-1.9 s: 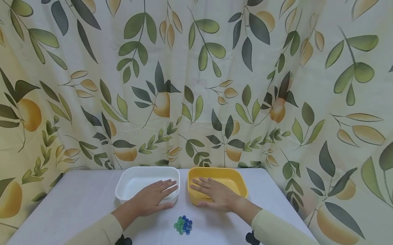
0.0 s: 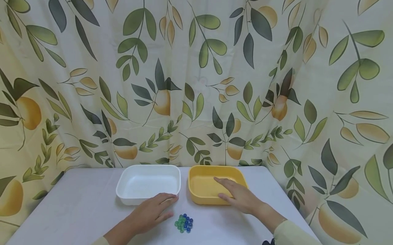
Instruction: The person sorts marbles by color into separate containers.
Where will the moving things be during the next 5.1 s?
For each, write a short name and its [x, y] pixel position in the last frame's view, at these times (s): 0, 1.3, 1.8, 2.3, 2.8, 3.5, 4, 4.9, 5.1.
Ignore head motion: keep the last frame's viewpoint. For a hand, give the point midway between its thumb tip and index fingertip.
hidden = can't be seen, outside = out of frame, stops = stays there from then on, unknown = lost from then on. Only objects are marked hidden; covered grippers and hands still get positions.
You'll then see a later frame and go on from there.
left hand: [185, 204] [184, 213] [184, 215] [184, 213] [185, 215] [185, 216] [185, 218] [185, 222] [185, 222]
right hand: [223, 185] [239, 178] [245, 178] [252, 180] [253, 182] [253, 186] stops

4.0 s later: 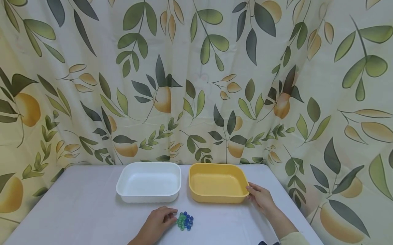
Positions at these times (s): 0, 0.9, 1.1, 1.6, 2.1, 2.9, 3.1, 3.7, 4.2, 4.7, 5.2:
green glass marble: [177, 221] [177, 221] [177, 221] [177, 220] [177, 221] [177, 220] [177, 220] [175, 218] [174, 216] [175, 212] [177, 208]
left hand: [186, 216] [185, 220] [185, 220] [185, 221] [185, 222] [185, 221] [185, 220] [184, 219] [182, 217] [183, 212] [184, 207]

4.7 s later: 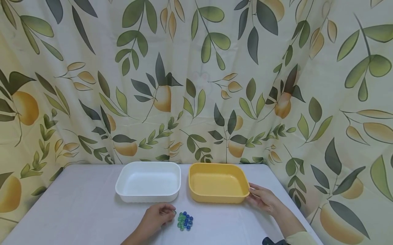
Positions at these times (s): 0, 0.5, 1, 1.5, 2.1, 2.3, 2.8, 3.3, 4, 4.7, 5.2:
green glass marble: [175, 212] [176, 208] [180, 203] [183, 198] [187, 192] [188, 190] [191, 186] [194, 185] [197, 183] [199, 180] [199, 179]
left hand: [183, 212] [184, 207] [188, 203] [190, 197] [194, 192] [194, 189] [197, 185] [200, 184] [203, 182] [204, 179] [205, 177]

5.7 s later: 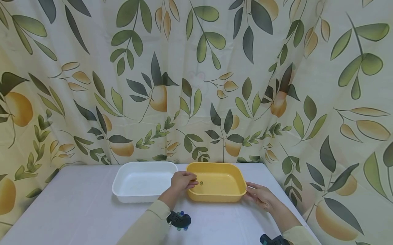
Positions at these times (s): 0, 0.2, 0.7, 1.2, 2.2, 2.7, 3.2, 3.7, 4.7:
green glass marble: [177, 225] [177, 225] [177, 225] [177, 225] [177, 225] [177, 225] [177, 223] [176, 221] [175, 215]
left hand: [202, 175] [202, 176] [202, 184] [190, 200] [182, 219] [183, 223] [184, 224] [183, 222] [182, 213]

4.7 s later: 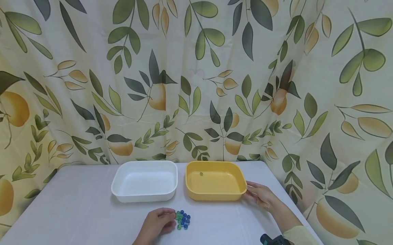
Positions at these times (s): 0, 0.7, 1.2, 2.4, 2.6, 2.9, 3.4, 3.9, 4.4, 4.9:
green glass marble: [175, 214] [184, 205] [194, 193] [199, 179] [199, 179] [198, 177] [210, 171] stops
left hand: [182, 213] [192, 203] [201, 191] [206, 180] [205, 178] [204, 177] [204, 178] [202, 183] [195, 197] [182, 208]

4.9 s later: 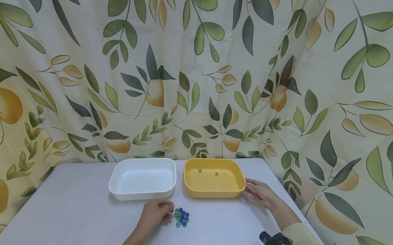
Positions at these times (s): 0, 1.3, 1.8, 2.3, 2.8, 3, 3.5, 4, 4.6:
green glass marble: [176, 215] [176, 215] [175, 214] [173, 212] [173, 211] [174, 209] [180, 203] [185, 195] [188, 182]
left hand: [180, 206] [184, 214] [182, 214] [180, 211] [180, 210] [181, 208] [187, 202] [192, 194] [196, 182]

